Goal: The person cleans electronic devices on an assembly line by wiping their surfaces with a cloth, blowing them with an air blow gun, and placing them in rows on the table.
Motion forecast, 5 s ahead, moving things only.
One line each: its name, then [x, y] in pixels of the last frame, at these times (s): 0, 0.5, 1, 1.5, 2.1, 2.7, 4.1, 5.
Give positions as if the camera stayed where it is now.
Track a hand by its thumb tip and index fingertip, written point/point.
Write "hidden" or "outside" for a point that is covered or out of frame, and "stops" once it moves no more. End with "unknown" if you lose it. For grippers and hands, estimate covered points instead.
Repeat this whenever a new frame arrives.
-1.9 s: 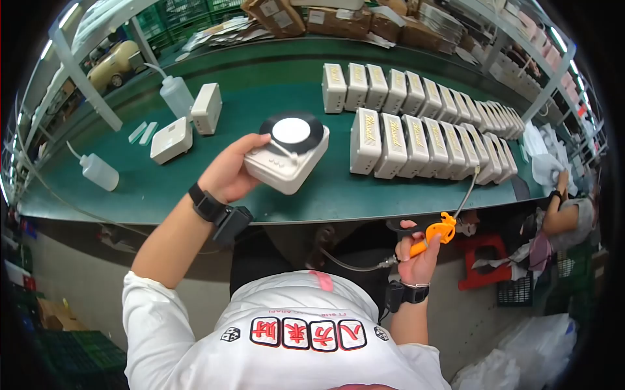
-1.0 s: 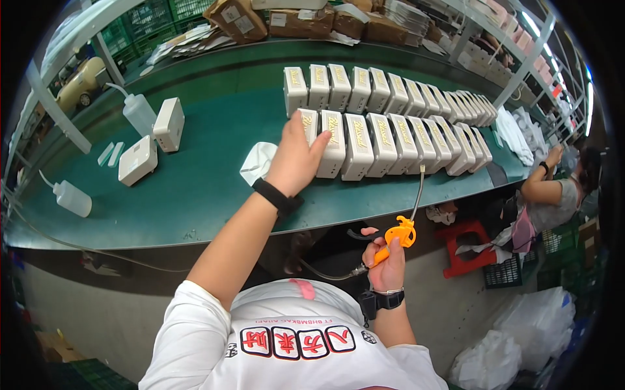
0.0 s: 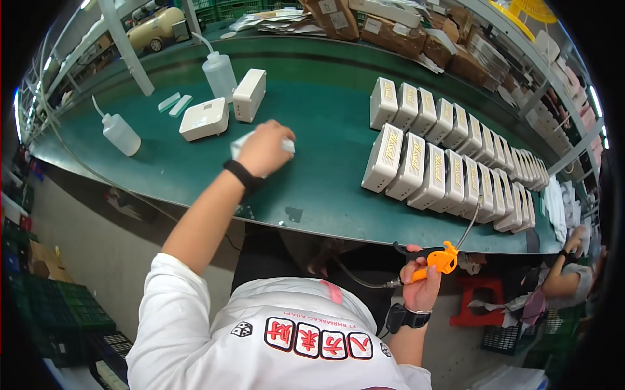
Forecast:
white record-player-style device: [249, 95] [254, 86] [179, 242] [168, 266] [164, 281] [154, 284] [352, 146] [352, 146]
white record-player-style device: [205, 119] [205, 119] [205, 119] [205, 119] [205, 119] [205, 119] [205, 119] [177, 218]
orange air blow gun: [440, 261] [424, 259] [294, 284] [273, 272] [260, 282] [290, 278] [373, 262] [325, 254]
white wiping cloth: [262, 147] [234, 144] stops
left hand: [288, 151]/[289, 139] [259, 100]/[244, 93] [151, 246]/[165, 232] [167, 284]/[161, 261] [153, 295]/[162, 286] [164, 299]/[130, 281] [184, 144]/[181, 103] [183, 241]/[127, 212]
right hand: [435, 267]/[422, 259] [423, 263]/[404, 256] [299, 298]/[306, 277] [275, 286]/[294, 273] [263, 289]/[279, 277] [291, 296]/[294, 279] [366, 276]/[363, 264] [328, 272]/[325, 253]

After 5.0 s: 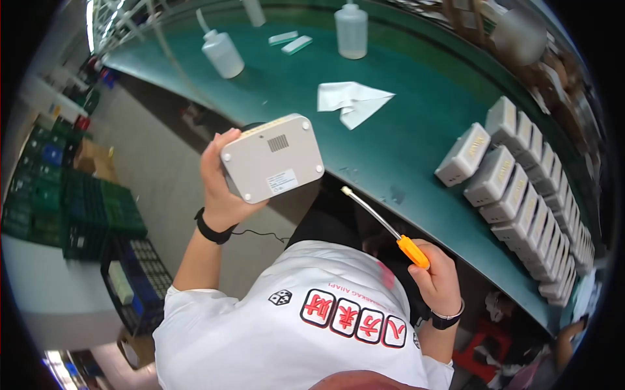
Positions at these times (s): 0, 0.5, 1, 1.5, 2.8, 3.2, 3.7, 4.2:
white record-player-style device: [272, 158] [259, 187] [238, 202] [221, 200] [469, 141] [501, 66] [477, 109] [480, 112]
orange air blow gun: [412, 252] [376, 250] [382, 229] [363, 262] hidden hidden hidden hidden
white wiping cloth: [353, 101] [353, 101] [353, 101] [353, 101] [353, 101] [397, 69] [366, 89] [362, 93]
left hand: [268, 183]/[216, 134] [252, 205]/[226, 165] [210, 222]/[244, 193] [195, 214]/[229, 197] [422, 93]/[454, 53] [394, 61]/[395, 62] [348, 56]/[351, 52] [158, 168]/[167, 174]
right hand: [407, 270]/[412, 250] [376, 266]/[399, 258] [376, 250]/[399, 244] [361, 281]/[371, 260] [510, 149]/[502, 143] [514, 57]/[527, 76] [481, 106]/[498, 109] [376, 84]/[378, 91]

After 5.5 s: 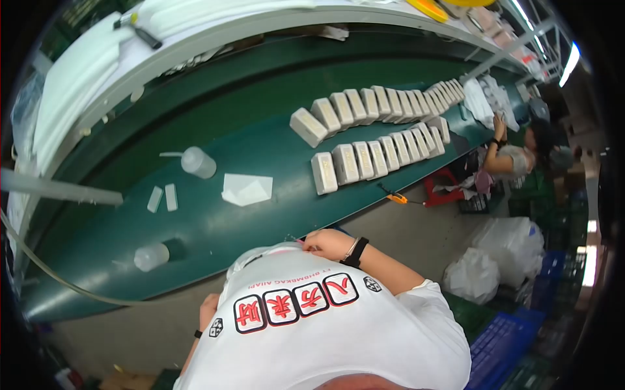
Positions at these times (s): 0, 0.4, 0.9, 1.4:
left hand: [227, 304]/[224, 296] [222, 277]/[223, 276] [205, 292]/[207, 283] [212, 299]/[209, 282]
right hand: [310, 254]/[307, 250] [329, 265]/[328, 263] [348, 269]/[346, 268] [224, 289]/[213, 280]

